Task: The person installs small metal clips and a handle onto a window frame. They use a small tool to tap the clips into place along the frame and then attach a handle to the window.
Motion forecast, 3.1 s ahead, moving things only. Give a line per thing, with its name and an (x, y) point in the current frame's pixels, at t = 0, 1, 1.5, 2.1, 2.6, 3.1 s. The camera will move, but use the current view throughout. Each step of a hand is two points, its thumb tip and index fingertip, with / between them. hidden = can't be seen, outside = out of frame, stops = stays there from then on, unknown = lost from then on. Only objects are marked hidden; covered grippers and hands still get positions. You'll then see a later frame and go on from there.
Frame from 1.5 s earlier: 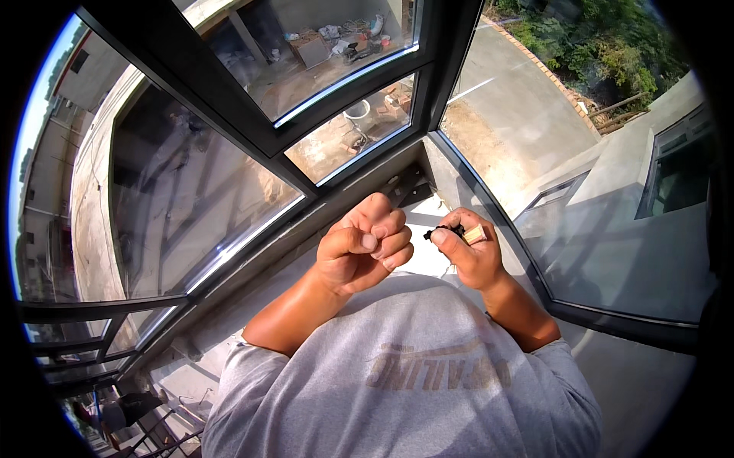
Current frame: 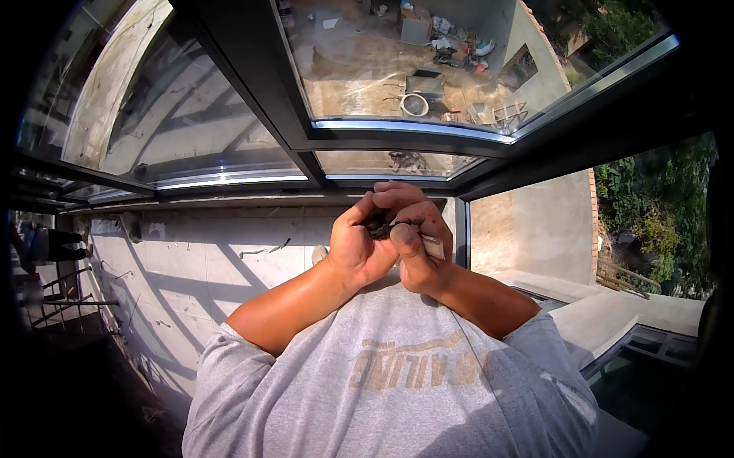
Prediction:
small flat wooden tool: (432, 246) (432, 262) (438, 277) (425, 263) (438, 251) (440, 246)
bunch of small black clips: (378, 223) (378, 232) (377, 237) (359, 229) (365, 213) (372, 202)
small black clip: hidden (399, 239) (398, 266) (384, 258) (395, 241) (396, 236)
left hand: (368, 193)/(403, 193) (367, 233)/(375, 222) (383, 258)/(400, 239) (370, 249)/(386, 226) (371, 233)/(387, 215) (374, 225)/(394, 198)
right hand: (400, 231)/(396, 222) (407, 249)/(406, 249) (410, 273)/(416, 282) (392, 262)/(406, 272) (401, 245)/(406, 257) (408, 243)/(416, 246)

